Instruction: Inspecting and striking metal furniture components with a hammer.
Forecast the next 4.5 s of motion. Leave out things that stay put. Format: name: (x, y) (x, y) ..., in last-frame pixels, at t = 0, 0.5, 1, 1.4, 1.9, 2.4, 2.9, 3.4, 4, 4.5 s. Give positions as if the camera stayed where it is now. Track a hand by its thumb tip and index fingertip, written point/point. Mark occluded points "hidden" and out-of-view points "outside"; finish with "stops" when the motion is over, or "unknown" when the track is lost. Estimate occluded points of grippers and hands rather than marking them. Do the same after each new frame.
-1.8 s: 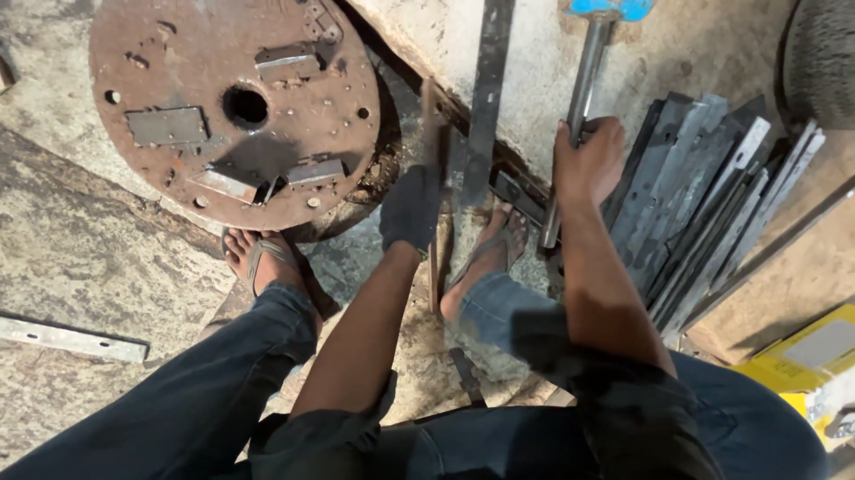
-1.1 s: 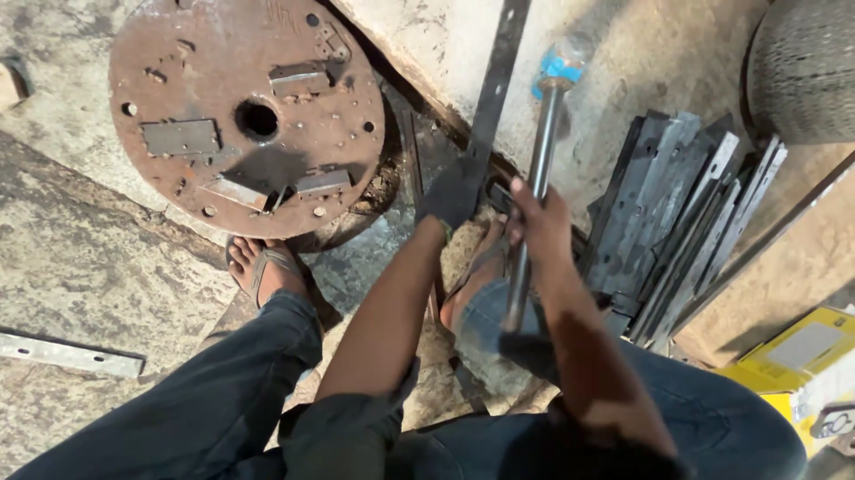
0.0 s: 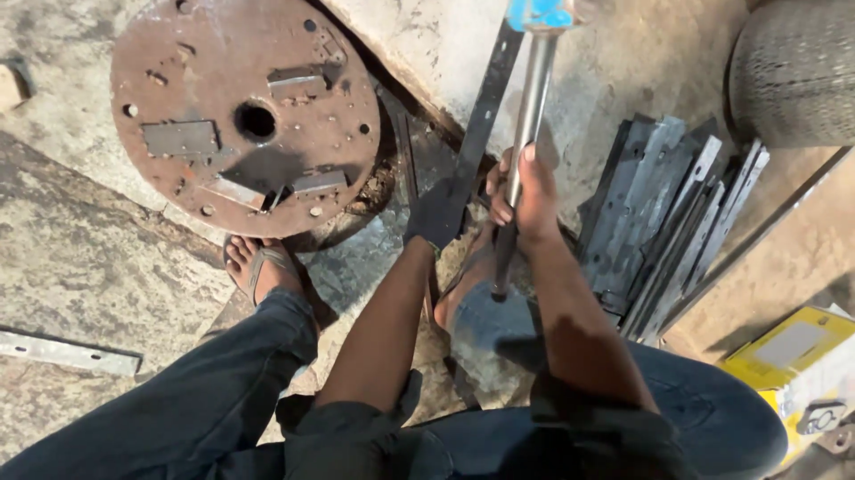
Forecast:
blue-headed hammer with metal handle: (528, 120) (520, 134) (515, 136) (510, 164) (538, 144) (545, 109) stops
long rusty metal bar: (412, 189) (412, 189) (412, 189) (412, 189) (412, 189) (412, 189) (412, 189) (412, 189) (416, 219) (497, 200)
gray slotted metal strip: (484, 113) (483, 134) (468, 113) (485, 59) (486, 64) (483, 96) (495, 104) (489, 121) (479, 74) (547, 60)
left hand: (468, 177)/(465, 200) (466, 194)/(464, 218) (454, 169)/(452, 196) (468, 126)/(459, 140) (462, 129)/(452, 136) (467, 174)/(462, 198) (494, 188)/(488, 200) (465, 207)/(465, 212) (417, 224)/(404, 223) (480, 194)/(481, 158)
right hand: (532, 151)/(504, 169) (535, 132)/(511, 156) (520, 149)/(497, 175) (514, 181)/(490, 204) (524, 150)/(527, 169) (564, 138)/(558, 123) (537, 136)/(526, 103) (470, 158)/(493, 141) (467, 189)/(484, 155) (519, 196)/(524, 153)

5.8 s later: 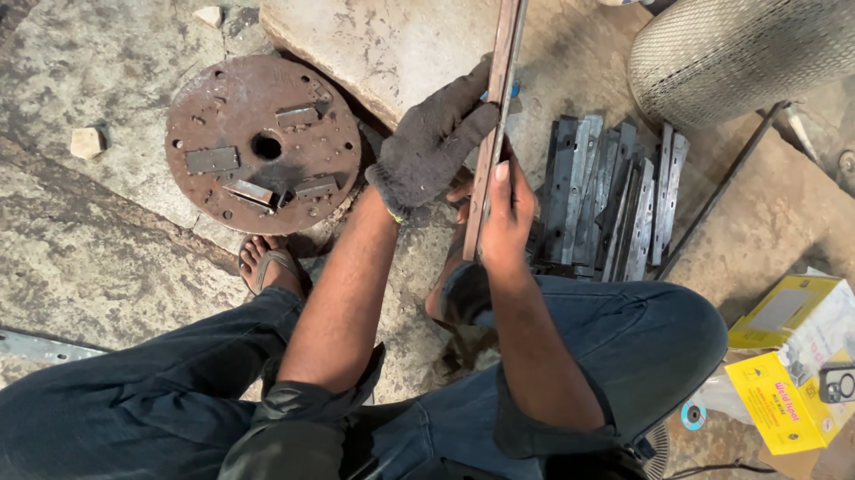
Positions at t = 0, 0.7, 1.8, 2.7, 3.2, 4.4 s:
long rusty metal bar: (493, 120) (482, 128) (456, 112) (490, 120) (484, 129) (463, 143)
gray slotted metal strip: (508, 93) (511, 98) (490, 104) (507, 92) (514, 90) (510, 115)
left hand: (495, 117)/(485, 59) (493, 108)/(482, 60) (463, 102)/(457, 58) (492, 115)/(482, 68) (494, 116)/(486, 74) (481, 111)/(485, 74)
right hand: (503, 166)/(489, 141) (511, 164)/(483, 148) (486, 164)/(489, 151) (492, 159)/(488, 133) (509, 159)/(480, 153) (497, 160)/(527, 123)

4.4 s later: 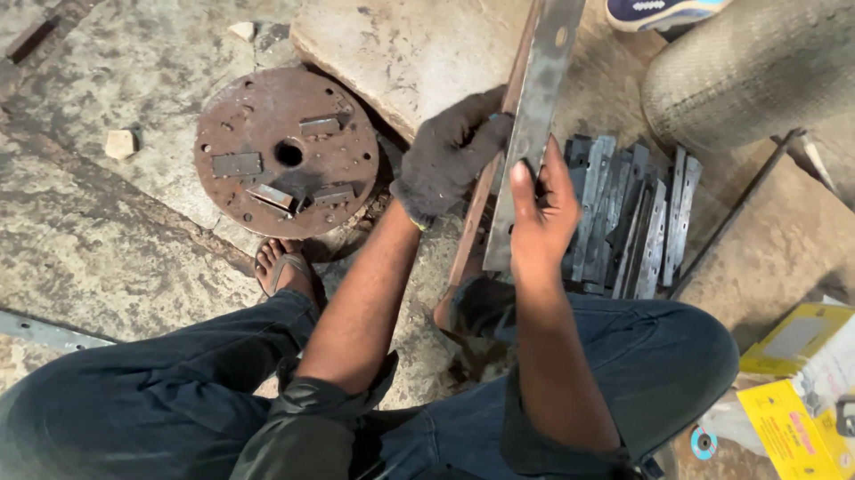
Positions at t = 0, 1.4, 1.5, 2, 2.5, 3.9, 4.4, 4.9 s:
long rusty metal bar: (497, 147) (502, 149) (515, 148) (468, 145) (499, 155) (514, 149) (512, 137) (483, 129)
gray slotted metal strip: (532, 127) (534, 135) (547, 136) (493, 146) (533, 139) (538, 144) (537, 131) (396, 142)
left hand: (506, 122)/(510, 87) (515, 131)/(512, 94) (516, 130)/(518, 95) (479, 111)/(483, 70) (510, 133)/(515, 101) (517, 151)/(519, 122) (514, 139)/(516, 114) (487, 91)/(477, 41)
right hand: (517, 170)/(547, 135) (521, 171)/(553, 134) (524, 174)/(550, 138) (513, 160)/(505, 139) (522, 172)/(547, 145) (526, 174)/(555, 144) (525, 169)/(552, 137) (387, 180)/(392, 155)

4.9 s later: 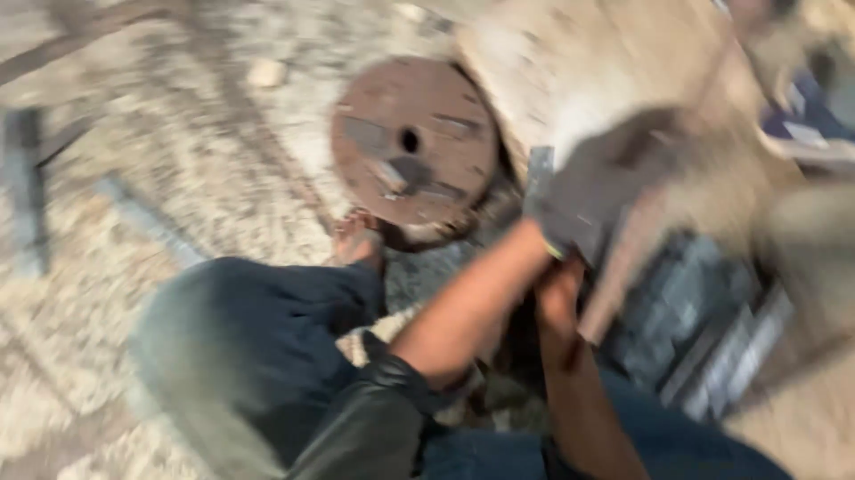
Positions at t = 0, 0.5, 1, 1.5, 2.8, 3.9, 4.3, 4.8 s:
long rusty metal bar: (655, 193) (620, 244) (629, 204) (636, 238) (661, 227) (737, 265) (732, 270) (727, 272)
wide blue-gray slotted metal strip: hidden hidden hidden hidden (699, 241) (765, 276) (755, 278) (750, 279)
left hand: (679, 160)/(683, 112) (656, 173)/(639, 147) (637, 181)/(640, 135) (651, 204)/(656, 188) (677, 203)/(688, 177) (734, 270)/(742, 249) (734, 275)/(738, 249) (728, 278)/(732, 250)
right hand: (517, 205)/(530, 184) (283, 195)/(288, 150) (584, 281)/(594, 258) (712, 327)/(726, 334) (718, 244)/(703, 236) (760, 297)/(734, 297) (755, 292)/(732, 301) (752, 294)/(730, 298)

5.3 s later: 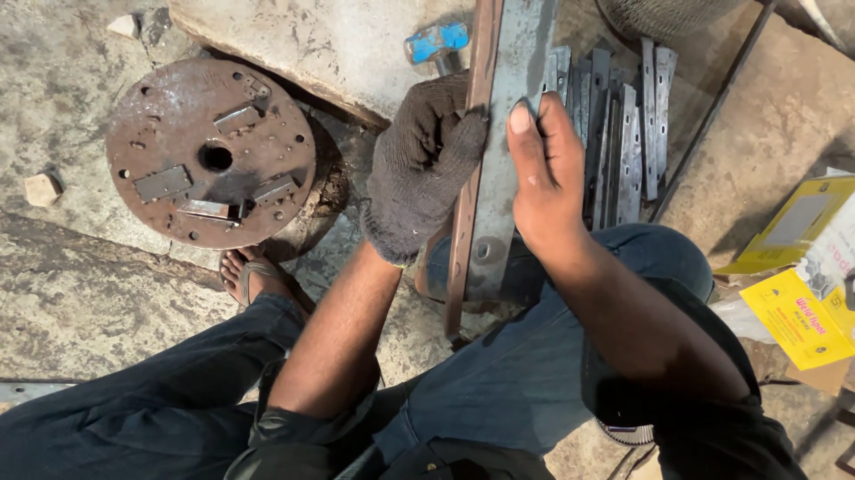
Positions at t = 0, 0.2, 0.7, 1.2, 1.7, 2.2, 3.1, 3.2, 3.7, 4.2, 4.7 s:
long rusty metal bar: (476, 120) (474, 120) (472, 123) (447, 130) (411, 112) (415, 117) (422, 117) (423, 118) (423, 115) (418, 92) (423, 78)
wide blue-gray slotted metal strip: (509, 100) (508, 99) (505, 104) (483, 116) (450, 125) (456, 130) stops
left hand: (479, 122)/(473, 89) (478, 123)/(470, 93) (480, 126)/(470, 94) (465, 133)/(467, 112) (428, 115)/(433, 95) (430, 124)/(430, 81) (440, 124)/(439, 93) (442, 121)/(441, 91) (442, 123)/(439, 109) (441, 137)/(453, 111) (444, 128)/(460, 95)
right hand: (521, 117)/(511, 134) (519, 117)/(510, 137) (517, 120)/(505, 137) (488, 138)/(495, 153) (614, 102)/(596, 52) (611, 113)/(612, 44) (622, 93)/(617, 29) (619, 93)/(615, 30) (590, 117)/(590, 44) (572, 193)/(601, 111) (590, 173)/(555, 186)

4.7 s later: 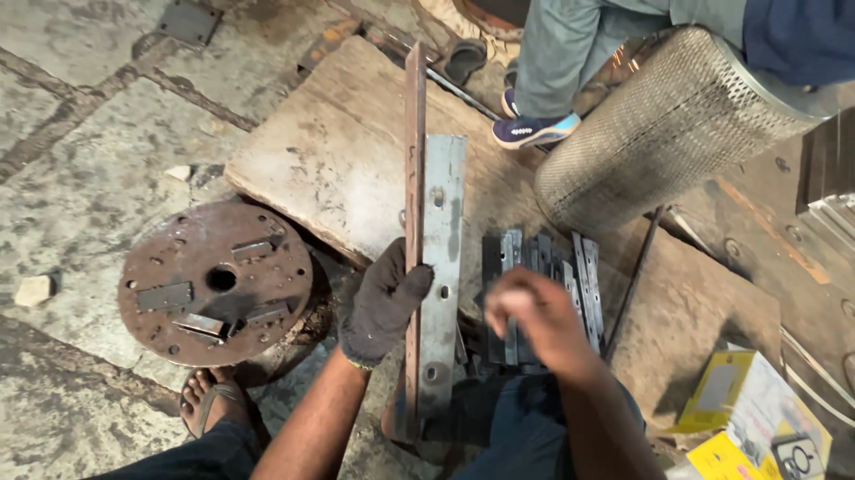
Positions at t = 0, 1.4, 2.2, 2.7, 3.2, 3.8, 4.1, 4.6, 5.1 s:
long rusty metal bar: (414, 240) (442, 245) (438, 272) (431, 264) (422, 252) (428, 247) (437, 250) (443, 251) (441, 256)
wide blue-gray slotted metal strip: (440, 273) (467, 255) (463, 260) (457, 256) (518, 237) (485, 241) (470, 249) (469, 251) (463, 251)
left hand: (429, 271)/(437, 252) (437, 242)/(446, 247) (440, 239)/(442, 243) (429, 237)/(438, 252) (414, 232)/(429, 247) (423, 232)/(439, 248) (435, 234)/(444, 249) (443, 239)/(448, 252) (440, 240)/(443, 253)
right hand: (527, 301)/(506, 311) (470, 279)/(469, 295) (468, 274)/(460, 286) (467, 274)/(462, 288) (520, 272)/(494, 238) (489, 276)/(479, 245) (472, 279)/(477, 250) (466, 278)/(474, 249) (465, 278)/(469, 250)

